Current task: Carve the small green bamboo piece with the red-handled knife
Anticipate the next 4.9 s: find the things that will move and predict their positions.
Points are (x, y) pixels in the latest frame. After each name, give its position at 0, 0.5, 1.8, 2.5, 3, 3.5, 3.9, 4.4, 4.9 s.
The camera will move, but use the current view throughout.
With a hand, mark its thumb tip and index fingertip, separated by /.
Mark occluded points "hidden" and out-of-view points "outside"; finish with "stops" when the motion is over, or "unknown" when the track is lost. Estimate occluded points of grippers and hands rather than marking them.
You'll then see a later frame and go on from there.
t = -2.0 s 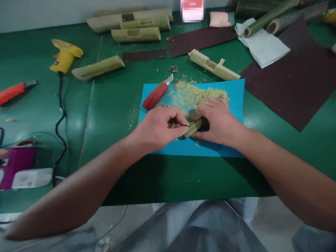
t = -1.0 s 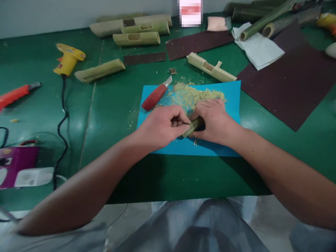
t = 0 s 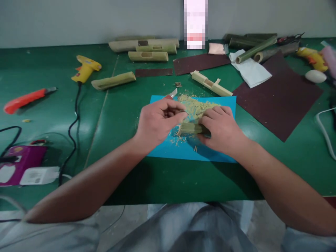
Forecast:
small green bamboo piece: (192, 129) (196, 125) (197, 126) (198, 126) (198, 128) (198, 127) (200, 127) (201, 128) (198, 126)
small folded sandpaper scrap: (182, 111) (180, 116) (187, 120) (187, 120) hidden hidden hidden hidden hidden
left hand: (187, 115)/(186, 111) (183, 117)/(184, 116) (188, 121)/(190, 123) (189, 120)/(191, 118) (192, 124)/(194, 126) (194, 126)/(194, 128) (194, 127)/(194, 129) (195, 126)/(194, 130) (192, 121)/(193, 125)

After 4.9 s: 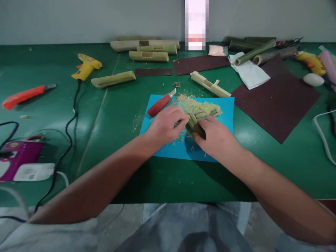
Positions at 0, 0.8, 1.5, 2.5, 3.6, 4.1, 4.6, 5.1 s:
left hand: (190, 121)/(191, 124) (184, 114)/(185, 115) (181, 115)/(183, 115) (180, 113)/(181, 112) (184, 117)/(187, 115) (184, 114)/(182, 113) (183, 115)/(180, 113) (183, 117)/(184, 100)

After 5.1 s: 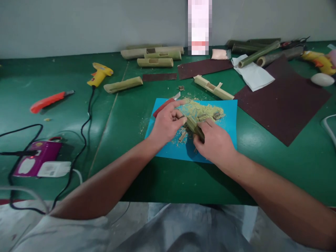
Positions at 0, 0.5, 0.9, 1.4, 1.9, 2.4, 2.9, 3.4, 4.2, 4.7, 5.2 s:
small folded sandpaper scrap: hidden hidden hidden (181, 114) (186, 118) (186, 120) hidden hidden hidden hidden hidden
left hand: (186, 119)/(187, 103) (186, 119)/(185, 99) (184, 117)/(182, 99) (183, 115)/(183, 112) (189, 121)/(188, 117) (188, 121)/(191, 120) (191, 122)/(193, 125) (192, 124)/(192, 128) (193, 124)/(195, 126) (193, 126)/(195, 128) (193, 127)/(194, 129)

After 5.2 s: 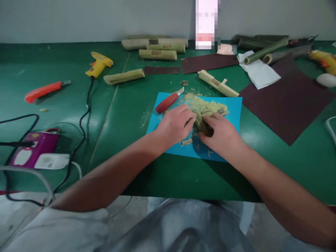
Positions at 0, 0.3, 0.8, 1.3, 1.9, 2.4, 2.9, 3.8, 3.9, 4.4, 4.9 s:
small folded sandpaper scrap: hidden hidden (186, 111) (185, 107) (184, 114) (182, 117) (183, 118) (185, 114) (186, 116) (188, 117) (189, 116)
left hand: (196, 124)/(196, 127) (196, 124)/(196, 127) (188, 112)/(192, 112) (186, 111)/(188, 106) (188, 116)/(187, 114) (187, 119)/(185, 119) (186, 119)/(186, 118) (183, 115)/(184, 113) (185, 116)/(187, 114) (191, 119)/(192, 118) (191, 116)/(193, 118)
right hand: (201, 133)/(199, 125) (201, 133)/(198, 123) (205, 128)/(202, 121) (207, 127)/(202, 120) (203, 128)/(198, 122) (202, 129)/(198, 124) (198, 130)/(197, 125) (198, 127)/(197, 124) (199, 126)/(198, 123) (199, 122)/(199, 122) (202, 126)/(198, 122)

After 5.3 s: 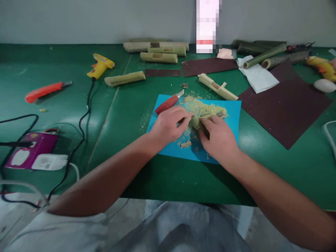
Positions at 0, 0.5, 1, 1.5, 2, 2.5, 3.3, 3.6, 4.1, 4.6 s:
small folded sandpaper scrap: (190, 116) (186, 110) (187, 115) (188, 115) (185, 113) (184, 114) (188, 117) (188, 118) hidden hidden
left hand: (190, 118)/(194, 119) (185, 114)/(186, 110) (188, 116)/(190, 116) (189, 116)/(189, 118) (187, 116)/(187, 114) (188, 116)/(185, 115) (189, 119)/(191, 116) (190, 118)/(191, 122) (192, 119)/(190, 126) (193, 121)/(191, 126)
right hand: (201, 128)/(197, 125) (201, 128)/(197, 123) (201, 126)/(197, 125) (197, 129)/(197, 121) (197, 130)/(196, 120) (201, 131)/(196, 121) (202, 130)/(198, 121) (201, 130)/(197, 121) (201, 129)/(196, 118) (201, 131)/(196, 118)

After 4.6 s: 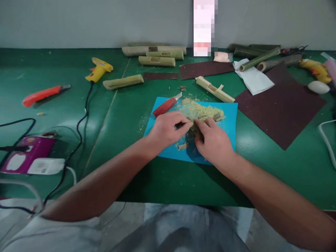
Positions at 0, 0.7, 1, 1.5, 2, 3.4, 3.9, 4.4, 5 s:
small folded sandpaper scrap: hidden (182, 114) (184, 116) (184, 118) (184, 118) (183, 121) (185, 115) (183, 119) hidden
left hand: (191, 123)/(189, 128) (185, 117)/(186, 113) (185, 118)/(184, 117) (186, 121)/(185, 118) (187, 119)/(185, 120) (187, 120)/(185, 121) (187, 119)/(185, 120) (187, 121)/(185, 122) (187, 122)/(185, 124)
right hand: (199, 132)/(194, 119) (199, 132)/(193, 122) (196, 132)/(194, 124) (197, 130)/(194, 124) (194, 127)/(195, 126) stops

